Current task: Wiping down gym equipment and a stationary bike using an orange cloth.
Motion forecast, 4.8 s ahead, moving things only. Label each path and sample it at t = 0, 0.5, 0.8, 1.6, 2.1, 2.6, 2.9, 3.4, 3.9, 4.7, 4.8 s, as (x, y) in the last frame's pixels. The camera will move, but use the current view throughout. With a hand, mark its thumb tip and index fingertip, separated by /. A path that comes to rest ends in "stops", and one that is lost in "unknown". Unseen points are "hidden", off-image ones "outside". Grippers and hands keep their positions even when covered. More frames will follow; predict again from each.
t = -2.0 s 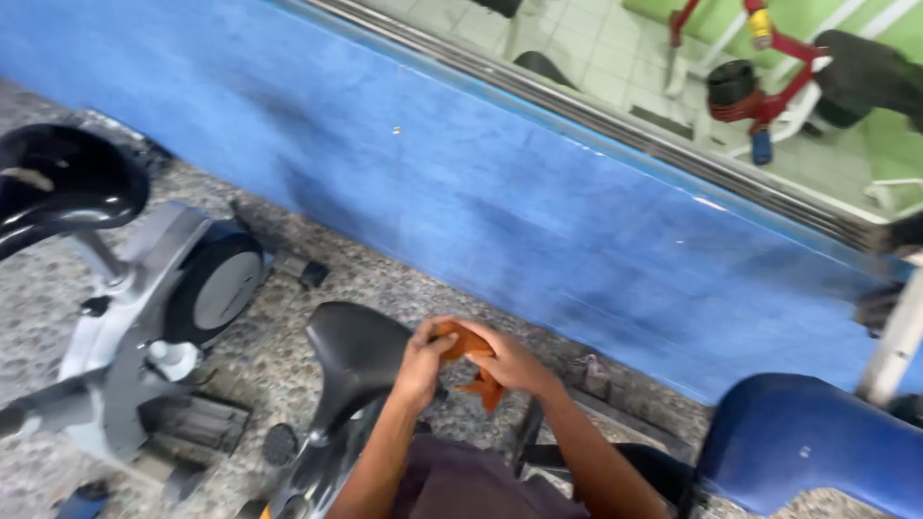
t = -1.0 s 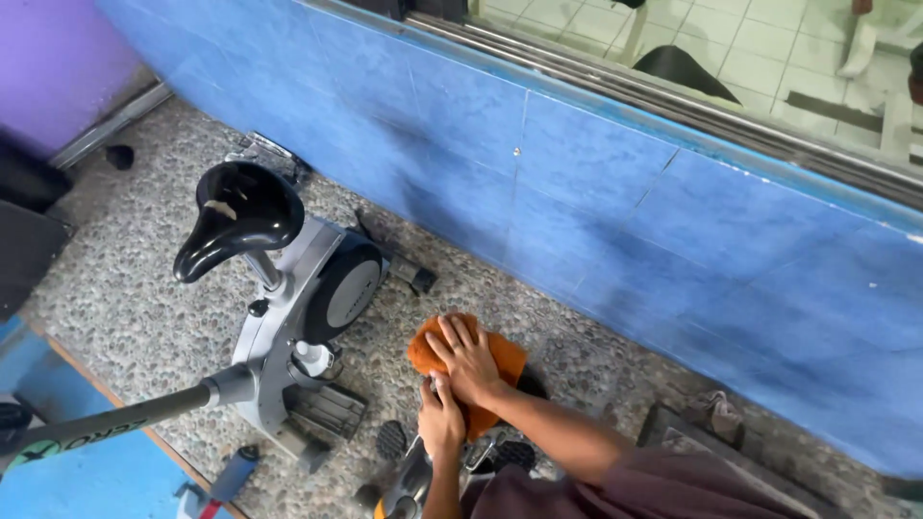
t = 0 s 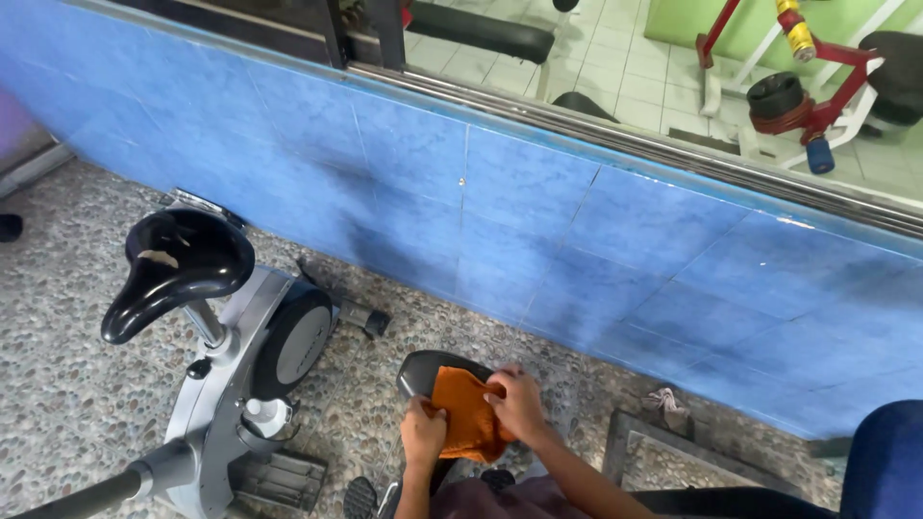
orange cloth: (469, 414) (467, 360) (496, 325) (514, 366) (566, 289) (505, 223) (512, 227) (494, 251) (513, 306) (523, 347) (522, 353)
left hand: (440, 414)/(425, 401) (440, 362)/(445, 352) (438, 321)/(438, 319) (490, 360)/(488, 339) (536, 288)/(537, 272) (462, 179)/(455, 182) (462, 191)/(458, 167) (427, 236)/(453, 221) (484, 350)/(483, 344) (473, 390)/(469, 389) (472, 386)/(475, 398)
right hand: (488, 396)/(490, 383) (501, 340)/(498, 320) (525, 348)/(522, 313) (591, 316)/(536, 325) (586, 267)/(586, 252) (592, 187)/(593, 186) (593, 182)/(587, 171) (556, 208)/(552, 200) (589, 334)/(586, 327) (502, 365)/(488, 345) (519, 372)/(512, 345)

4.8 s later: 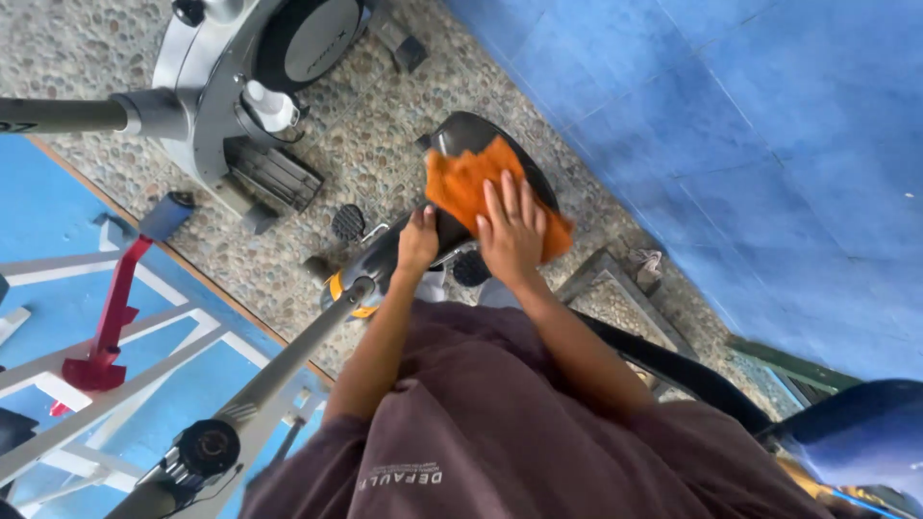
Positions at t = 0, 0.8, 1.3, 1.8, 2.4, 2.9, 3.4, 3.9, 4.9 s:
orange cloth: (493, 195) (468, 186) (456, 197) (463, 223) (448, 263) (489, 194) (506, 171) (536, 184) (512, 243)
left hand: (428, 207)/(428, 220) (417, 190)/(413, 194) (470, 193)/(438, 192) (473, 193)/(439, 203) (417, 253)/(419, 266) (527, 189)/(492, 168) (498, 206)/(479, 205) (508, 212)/(485, 214) (487, 240)/(486, 237)
right hand: (481, 214)/(484, 182) (454, 210)/(462, 165) (493, 169)/(480, 155) (512, 203)/(514, 188) (520, 197)/(523, 184) (537, 191)/(530, 177) (494, 184)/(500, 143) (522, 185)/(538, 153) (520, 233)/(506, 245)

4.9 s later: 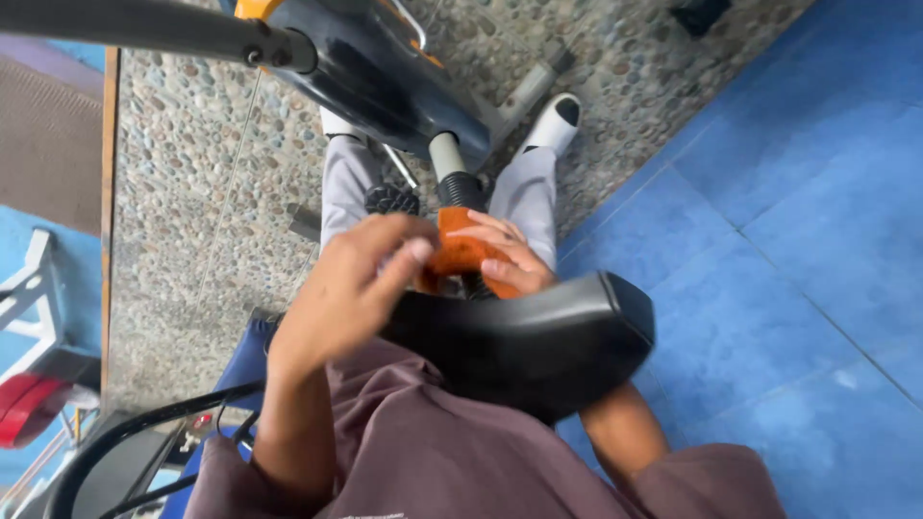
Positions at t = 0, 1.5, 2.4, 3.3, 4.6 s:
orange cloth: (464, 252) (403, 137) (351, 97) (384, 110) (447, 99)
left hand: (428, 256)/(440, 240) (364, 166)/(350, 169) (350, 138)/(331, 151) (363, 118)/(359, 101) (387, 53)/(365, 44)
right hand: (486, 265)/(459, 241) (404, 153)/(392, 124) (347, 119)/(346, 73) (381, 150)/(388, 97) (434, 90)/(443, 85)

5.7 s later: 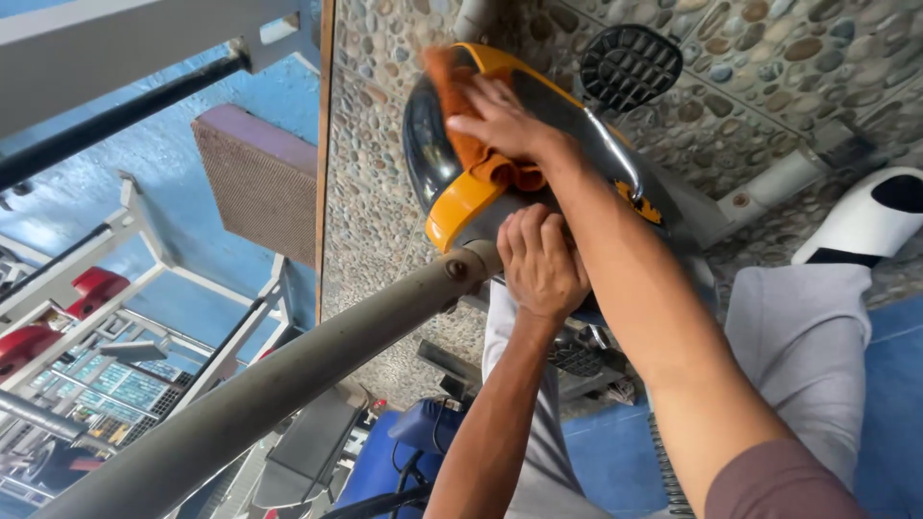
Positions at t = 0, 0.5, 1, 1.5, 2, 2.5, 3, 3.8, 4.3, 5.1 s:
orange cloth: (476, 123) (568, 163) (665, 240) (666, 198) (655, 286) (463, 316) (428, 428) outside (19, 511) outside
left hand: (581, 245)/(562, 219) (597, 242)/(579, 205) (597, 219)/(584, 201) (596, 231)/(586, 212) (620, 244)/(597, 221) (476, 403)/(467, 389) outside/(358, 494) outside outside/(51, 472) outside
right hand: (450, 132)/(460, 96) (547, 160)/(562, 138) (659, 215)/(666, 203) (671, 168)/(654, 178) (631, 307)/(658, 256) (500, 341)/(486, 305) (381, 483)/(410, 428) outside outside outside

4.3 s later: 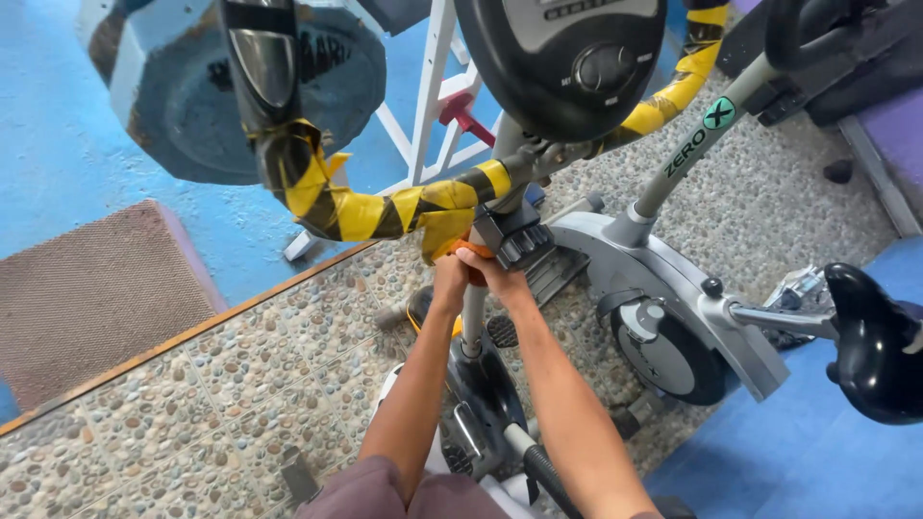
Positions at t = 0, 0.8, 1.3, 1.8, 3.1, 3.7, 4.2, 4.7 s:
orange cloth: (470, 258) (568, 282) (523, 261) (540, 246) (425, 274) (358, 221) (237, 105) outside
left hand: (464, 254)/(473, 256) (485, 288)/(488, 279) (496, 262)/(489, 255) (508, 254)/(499, 252) (450, 277)/(451, 266) (260, 294)/(274, 296) (63, 25)/(72, 10) outside
right hand: (451, 251)/(479, 232) (559, 295)/(555, 280) (515, 252)/(531, 242) (520, 253)/(537, 245) (419, 228)/(441, 210) (339, 237)/(377, 206) (160, 93)/(294, 63) outside

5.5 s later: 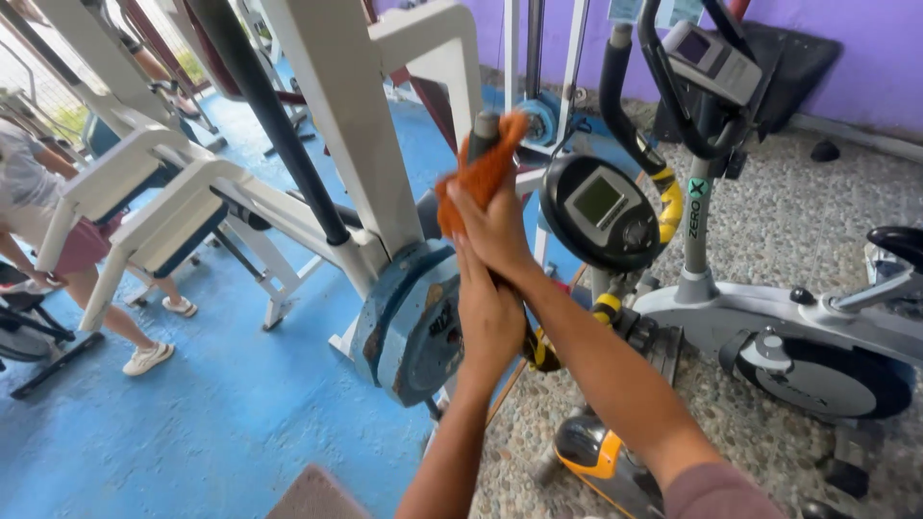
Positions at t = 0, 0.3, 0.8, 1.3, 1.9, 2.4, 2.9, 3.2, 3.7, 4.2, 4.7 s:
orange cloth: (480, 173) (485, 149) (478, 203) (490, 220) (551, 341) (563, 332) (639, 310) (715, 224) (578, 187) (574, 187) (596, 194)
left hand: (491, 284)/(458, 227) (492, 262)/(460, 212) (497, 290)/(465, 244) (474, 277)/(455, 255) (557, 276)/(500, 252) (547, 292)/(502, 269) (592, 278)/(586, 239) (592, 195)/(547, 183) (563, 207)/(546, 188) (561, 199)/(561, 193) (541, 207)/(553, 200)
right hand: (447, 180)/(477, 142) (450, 164)/(495, 123) (438, 200)/(467, 175) (458, 215)/(490, 163) (548, 375)/(551, 331) (564, 363)/(559, 322) (650, 313)/(635, 283) (697, 244)/(692, 213) (547, 161)/(558, 115) (536, 144)/(543, 147) (574, 178)/(588, 139)

